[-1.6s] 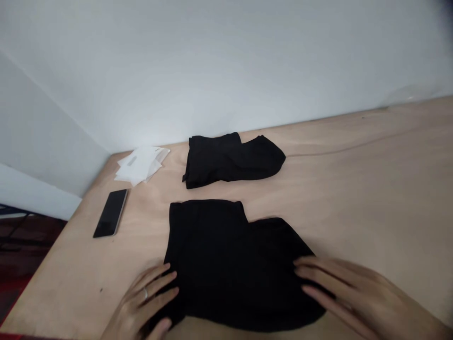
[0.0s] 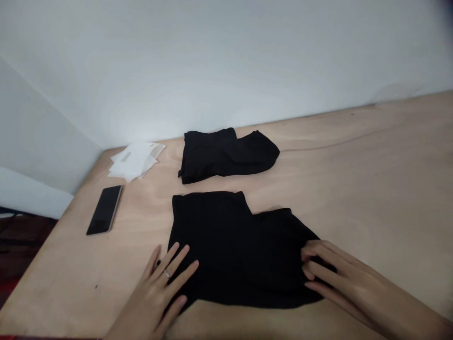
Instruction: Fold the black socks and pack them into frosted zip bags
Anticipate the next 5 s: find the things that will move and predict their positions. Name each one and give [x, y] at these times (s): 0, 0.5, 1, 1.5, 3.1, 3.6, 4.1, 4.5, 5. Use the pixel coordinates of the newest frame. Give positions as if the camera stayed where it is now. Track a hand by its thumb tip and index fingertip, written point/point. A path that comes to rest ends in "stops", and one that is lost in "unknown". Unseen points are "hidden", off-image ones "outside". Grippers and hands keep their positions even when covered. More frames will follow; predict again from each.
black sock: [237, 253] [241, 251] [240, 255] [238, 255] [236, 245] [236, 239] [234, 227] stops
left hand: [180, 290]/[198, 265] [178, 289]/[196, 262] [162, 284]/[185, 262] [154, 297]/[176, 285] [167, 252]/[171, 254] [165, 242]/[165, 245] [188, 245]/[199, 223] [193, 244]/[205, 220] [185, 201]/[194, 193]
right hand: [309, 274]/[305, 277] [317, 251]/[313, 256] unknown

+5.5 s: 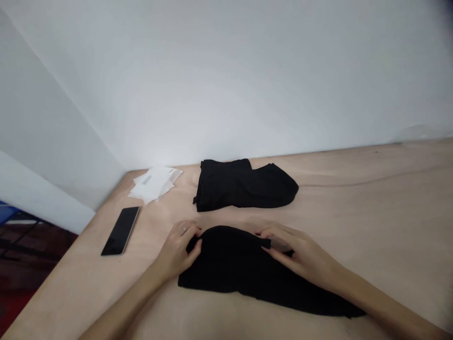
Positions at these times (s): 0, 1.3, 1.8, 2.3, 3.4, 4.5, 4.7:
black sock: [253, 267] [260, 275] [264, 278] [276, 263] [226, 268] [227, 275] [228, 274]
frosted zip bag: [152, 184] [152, 184] [152, 184] [152, 184] [152, 184] [152, 180] [159, 168]
left hand: [196, 237]/[201, 239] [199, 284]/[215, 261] [198, 283]/[211, 264] [199, 296]/[216, 280] [208, 307]/[213, 267] [163, 181]/[159, 177] [151, 171]/[154, 175]
right hand: [268, 245]/[259, 244] [300, 306]/[278, 269] [324, 279]/[324, 281] [335, 232]/[343, 234] [238, 308]/[218, 269] [243, 285]/[228, 259] [244, 284]/[229, 259]

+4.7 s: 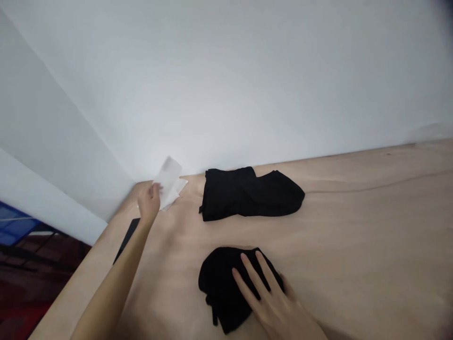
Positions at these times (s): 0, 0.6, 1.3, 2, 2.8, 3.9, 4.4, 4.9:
black sock: [235, 286] [243, 307] [244, 312] outside [244, 332] [248, 326] [239, 312] [233, 285]
frosted zip bag: [166, 180] [196, 233] [199, 237] [218, 277] [213, 270] [210, 259] [211, 258] [203, 251]
left hand: [158, 184]/[161, 187] [192, 240]/[195, 227] [201, 256]/[200, 267] [229, 303]/[233, 310] [228, 297]/[235, 300] [222, 286]/[232, 290] [213, 288]/[217, 291] [215, 280]/[214, 291]
right hand: [251, 297]/[235, 270] [285, 318]/[248, 296] [291, 325]/[252, 294] outside outside/[248, 329] [252, 297]/[234, 286] [280, 334]/[234, 321] [254, 288]/[226, 278]

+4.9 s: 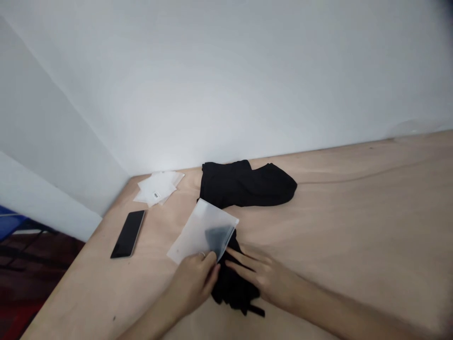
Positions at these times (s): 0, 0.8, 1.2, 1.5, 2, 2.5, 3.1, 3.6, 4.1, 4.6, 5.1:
black sock: [232, 269] [231, 255] [232, 269] [232, 267] [227, 246] [226, 247] [224, 255] [227, 261] [217, 243] [216, 246] [220, 251]
frosted zip bag: [205, 237] [211, 242] [213, 245] [216, 246] [218, 237] [216, 238] [218, 243] [218, 246] [217, 246] [219, 250] [220, 256]
left hand: [215, 266]/[214, 275] [224, 274]/[215, 288] [221, 274]/[217, 290] [225, 278]/[228, 290] [216, 263]/[217, 278] [206, 260]/[214, 262] [198, 274]/[214, 239] [210, 272]/[228, 250] [216, 270]/[230, 246] [221, 278]/[236, 253] [221, 272]/[233, 249]
right hand: [252, 271]/[225, 263] [247, 264]/[219, 248] [259, 301]/[232, 290] [238, 288]/[232, 290] [231, 255]/[227, 256] [229, 248]/[230, 255] [218, 274]/[213, 256] [235, 307]/[222, 297] unknown

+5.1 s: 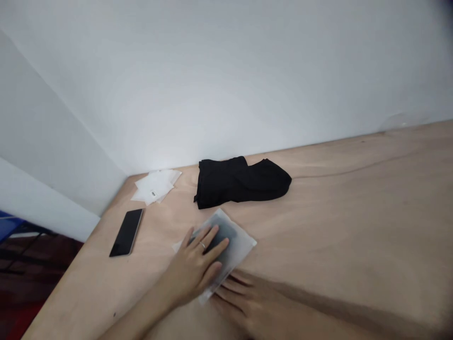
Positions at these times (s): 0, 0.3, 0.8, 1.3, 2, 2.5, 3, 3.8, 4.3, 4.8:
black sock: [216, 246] [218, 245] [220, 261] [269, 307] [222, 271] [264, 256] [312, 167] [314, 172] stops
frosted zip bag: [215, 250] [216, 250] [220, 264] [270, 304] [225, 271] [267, 256] [316, 168] [318, 173] stops
black sock: [241, 181] [241, 181] [241, 181] [241, 181] [241, 181] [241, 181] [240, 182] [243, 199] [244, 289] [243, 280]
left hand: [217, 266]/[229, 243] [218, 264]/[228, 234] [227, 300]/[225, 240] [240, 244]/[234, 260] [208, 211]/[199, 225] [200, 210]/[201, 220] [200, 206]/[202, 192] [186, 216]/[192, 215] outside/[189, 324] [160, 281]/[167, 273]
right hand: [227, 327]/[207, 303] [252, 262]/[250, 268] [249, 231]/[253, 242] [235, 241]/[234, 249] [260, 275]/[276, 286] [265, 233]/[283, 254] [320, 178]/[319, 185] [301, 207]/[297, 211] unknown

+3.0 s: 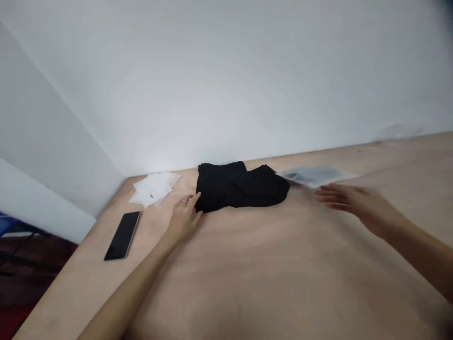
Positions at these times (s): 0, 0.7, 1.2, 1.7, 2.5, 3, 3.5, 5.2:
black sock: [239, 187] [242, 205] [242, 298] [240, 288] [238, 282] [238, 281] [233, 290] [281, 265]
left hand: [199, 210]/[201, 196] [185, 220]/[191, 219] outside/[184, 332] [156, 286]/[164, 278] [218, 306]/[223, 266] [192, 254]/[196, 228] [174, 260]/[189, 258] [214, 314]/[224, 291]
right hand: [319, 186]/[318, 193] [300, 216]/[296, 218] unknown

